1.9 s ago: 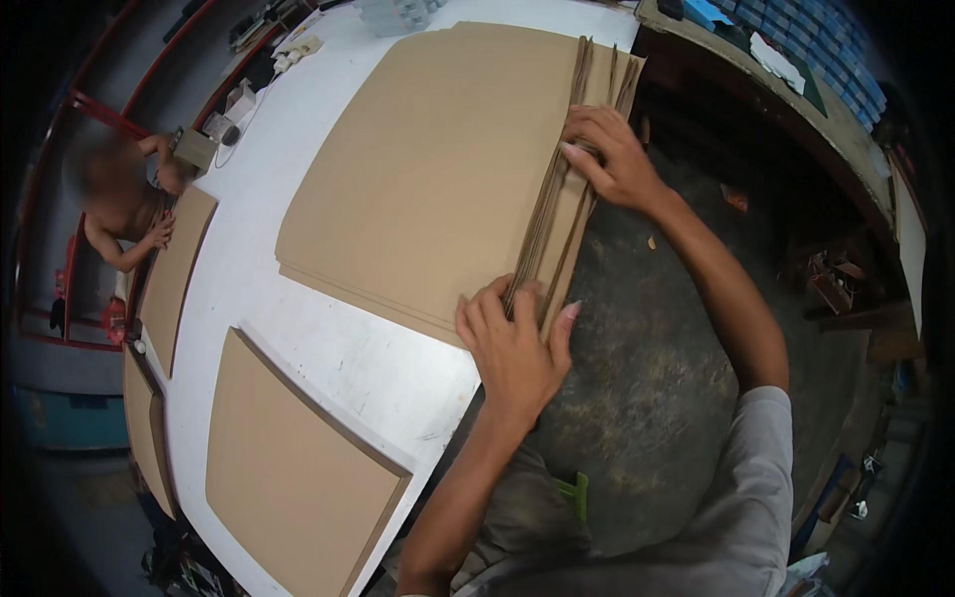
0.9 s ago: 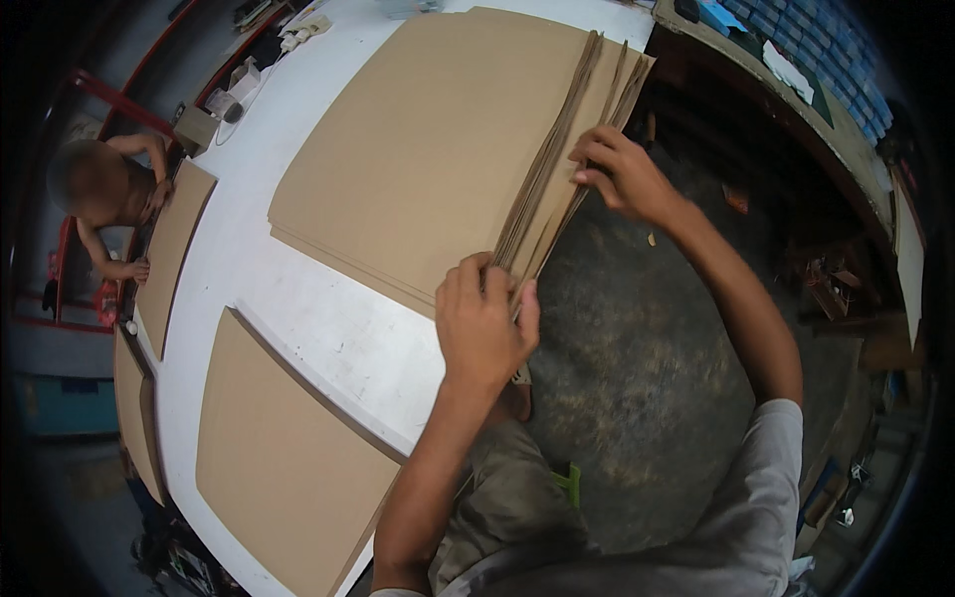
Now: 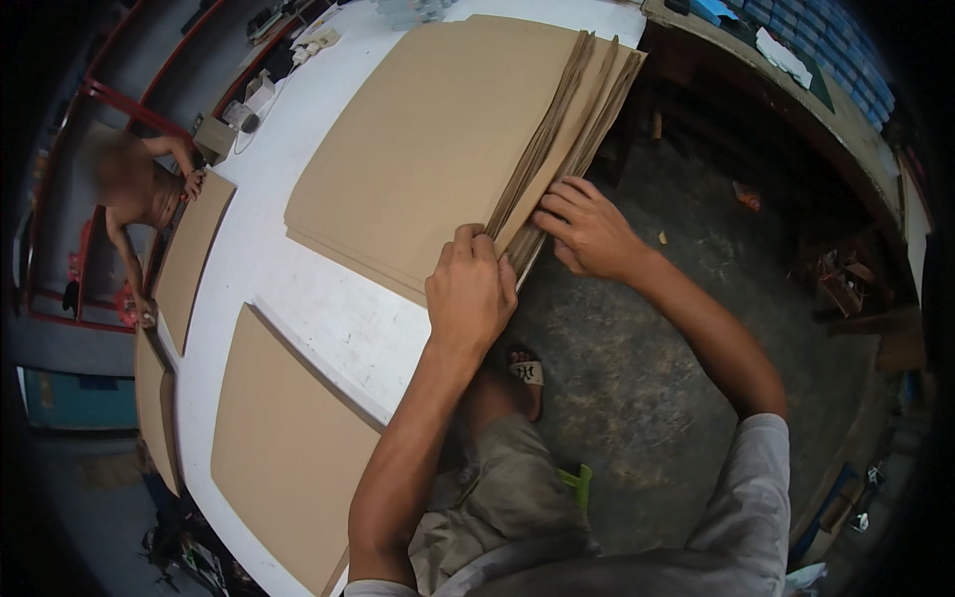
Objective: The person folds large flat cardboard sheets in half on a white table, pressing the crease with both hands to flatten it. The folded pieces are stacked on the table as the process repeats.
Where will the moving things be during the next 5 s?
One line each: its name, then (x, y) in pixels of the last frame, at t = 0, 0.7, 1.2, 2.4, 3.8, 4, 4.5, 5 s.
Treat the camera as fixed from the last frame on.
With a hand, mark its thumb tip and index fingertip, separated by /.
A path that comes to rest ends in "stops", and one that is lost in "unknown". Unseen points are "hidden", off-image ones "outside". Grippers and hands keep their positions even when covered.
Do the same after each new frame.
bundle of folded brown cardboard sheets: (440, 146) (446, 140) (437, 146) (491, 179) (434, 166) stops
large brown cardboard sheet: (288, 445) (288, 445) (288, 445) (288, 445) (291, 483) (294, 481) (297, 482) (292, 491)
left hand: (502, 264)/(486, 248) (488, 262)/(479, 248) (485, 263)/(469, 250) (521, 334)/(468, 294) (356, 586)/(310, 571) (353, 584)/(311, 568) (352, 586)/(313, 571) (373, 547)/(356, 542)
right hand: (560, 240)/(540, 222) (542, 231)/(539, 223) (549, 232)/(537, 220) (639, 108)/(673, 117) (427, 452)/(379, 404) (444, 442)/(400, 402) (443, 430)/(397, 393) (388, 522)/(369, 521)

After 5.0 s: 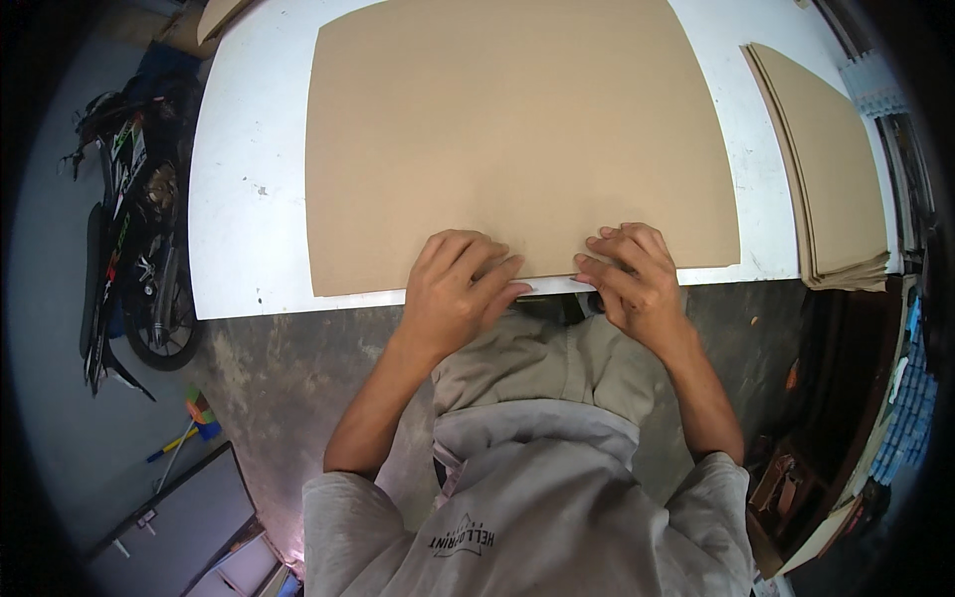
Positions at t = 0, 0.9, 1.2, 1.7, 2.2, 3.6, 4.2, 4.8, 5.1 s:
large brown cardboard sheet: (515, 131) (513, 135) (513, 125) (493, 107) (494, 109) (557, 113) (540, 110) (550, 101) (561, 108)
left hand: (515, 285)/(516, 263) (521, 280)/(520, 266) (524, 246)/(505, 170) (500, 218)/(480, 151) (409, 203)/(392, 148) (556, 174)/(551, 143) (468, 178)/(460, 134) (468, 175)/(458, 132) (487, 250)/(497, 222)
right hand: (587, 279)/(583, 260) (592, 275)/(588, 255) (585, 245)/(569, 192) (539, 210)/(546, 145) (549, 213)/(557, 150) (562, 172)/(579, 124) (461, 203)/(470, 139) (711, 149)/(715, 116) (703, 251)/(705, 228)

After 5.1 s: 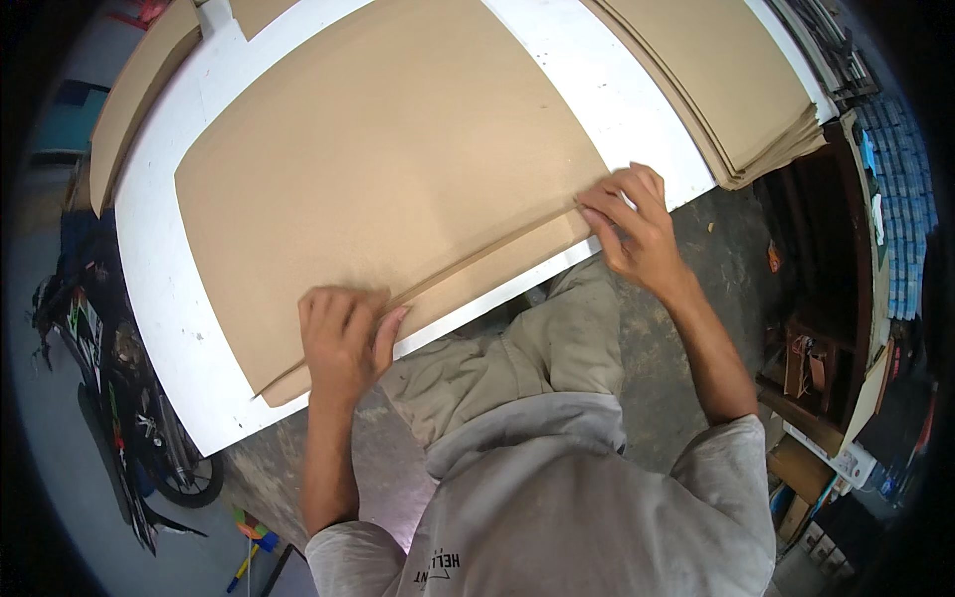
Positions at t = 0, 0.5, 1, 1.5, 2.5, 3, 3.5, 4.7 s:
large brown cardboard sheet: (380, 161) (409, 165) (416, 156) (352, 144) (308, 165) (327, 166) stops
large brown cardboard sheet: (470, 284) (470, 284) (470, 284) (470, 284) (470, 284) (470, 284) (462, 263) (479, 283)
left hand: (385, 314)/(379, 289) (392, 341)/(395, 337) (386, 343)/(389, 335) (378, 291)/(372, 281) (278, 339)/(242, 333) (405, 348)/(382, 333) (407, 337)/(392, 315) (409, 321)/(396, 304)
right hand: (592, 215)/(582, 193) (596, 248)/(594, 237) (594, 251)/(600, 228) (554, 190)/(552, 175) (475, 201)/(489, 178) (492, 293)/(483, 263) (494, 288)/(483, 270) (465, 288)/(467, 280)

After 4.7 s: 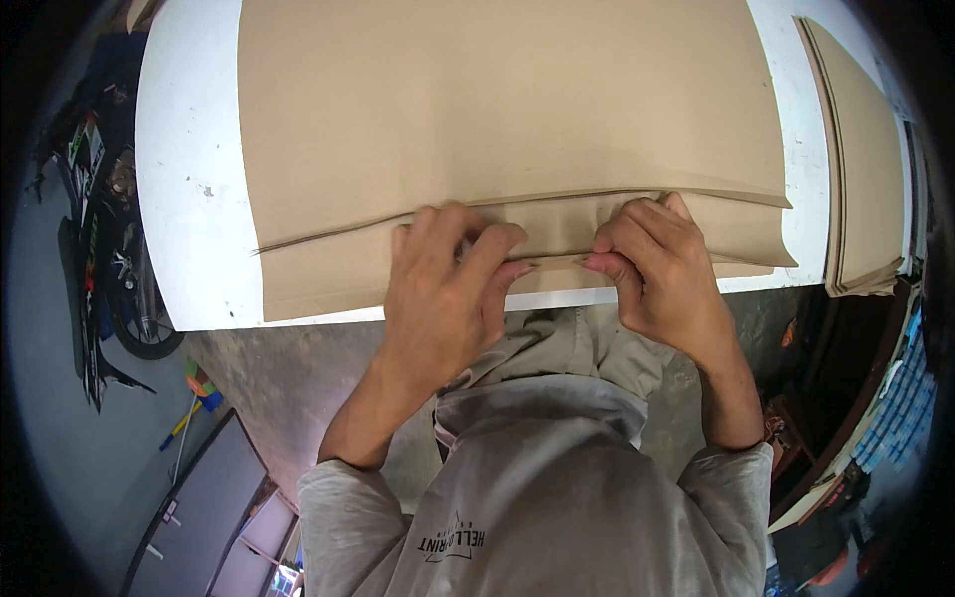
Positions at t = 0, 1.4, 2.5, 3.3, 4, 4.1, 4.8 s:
large brown cardboard sheet: (510, 78) (510, 78) (510, 78) (510, 78) (516, 5) (521, 46) (505, 44)
large brown cardboard sheet: (552, 228) (493, 189) (560, 192) (567, 175) (514, 169) (507, 197) hidden
large brown cardboard sheet: (555, 281) (555, 281) (555, 281) (555, 281) (555, 281) (555, 281) (538, 239)
left hand: (515, 270)/(512, 245) (344, 206)/(280, 130) (546, 156)/(513, 80) (548, 158)/(509, 85) (401, 251)/(349, 163) (399, 264)/(357, 208) (485, 284)/(485, 255)
right hand: (597, 261)/(610, 258) (566, 172)/(599, 99) (676, 203)/(714, 134) (675, 149)/(720, 84) (628, 196)/(653, 149) (627, 242)/(651, 204) (602, 278)/(606, 253)

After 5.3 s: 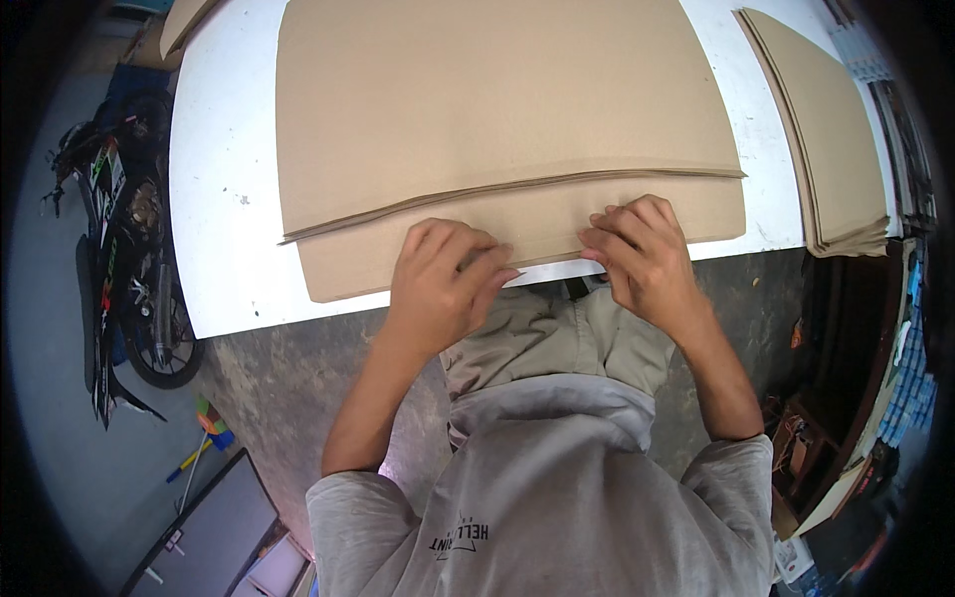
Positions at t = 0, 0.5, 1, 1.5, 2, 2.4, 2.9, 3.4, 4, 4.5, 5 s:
large brown cardboard sheet: (534, 221) (536, 232) (525, 229) (505, 225) (511, 214) (525, 208) (492, 242) (477, 255) (450, 229) (441, 225) (516, 200)
left hand: (504, 274)/(501, 253) (499, 239)/(488, 188) (501, 198)/(456, 130) (384, 198)/(326, 140) (368, 200)/(331, 144) (352, 204)/(327, 160) (672, 245)/(668, 223) (673, 217)/(664, 216) (669, 190)/(665, 99) (618, 154)/(599, 96) (409, 180)/(351, 124)
right hand: (597, 254)/(591, 237) (587, 238)/(588, 225) (543, 158)/(563, 90) (554, 159)/(570, 97) (632, 151)/(655, 95) (703, 171)/(720, 145) (707, 237)/(709, 227) (702, 219)/(706, 213) (705, 173)/(739, 145) (672, 120)/(698, 90) (633, 127)/(656, 86)

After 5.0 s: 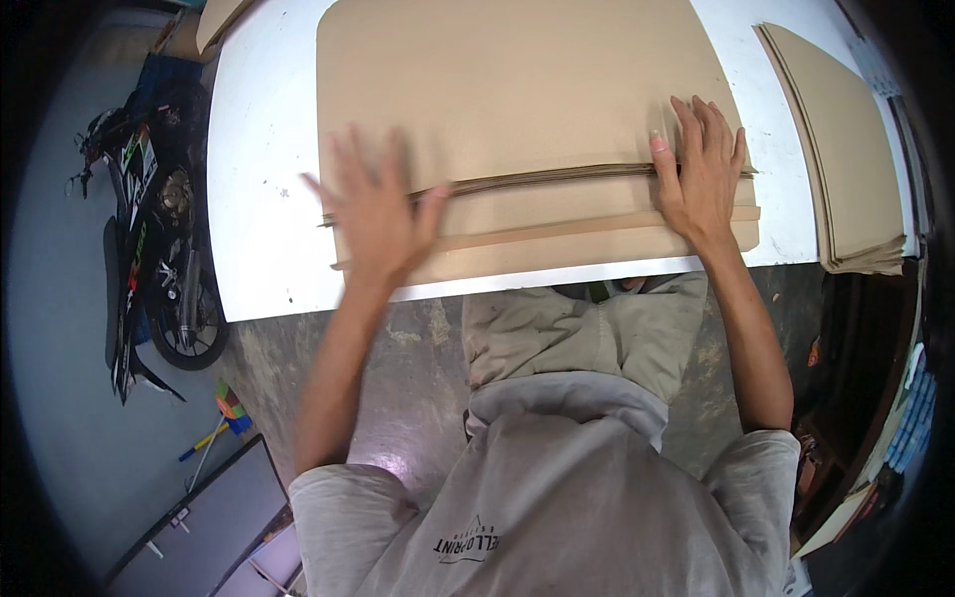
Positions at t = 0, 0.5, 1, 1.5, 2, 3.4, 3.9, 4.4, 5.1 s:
large brown cardboard sheet: (545, 251) (545, 251) (545, 251) (559, 223) (558, 218) (558, 182) (506, 207) (530, 197) (603, 193)
left hand: (444, 182)/(390, 127) (433, 253)/(399, 213) (468, 261)/(424, 201) (532, 273)/(530, 245) (530, 275)/(531, 246) (540, 211)/(504, 130) (486, 206)/(437, 137) (408, 208)/(357, 150) (391, 205)/(348, 151)
right hand: (655, 140)/(678, 101) (628, 226)/(645, 184) (597, 192)/(606, 186) (608, 266)/(605, 240) (611, 262)/(605, 241) (604, 235)/(604, 202) (571, 167)/(585, 114) (624, 190)/(641, 126) (691, 157)/(700, 108)

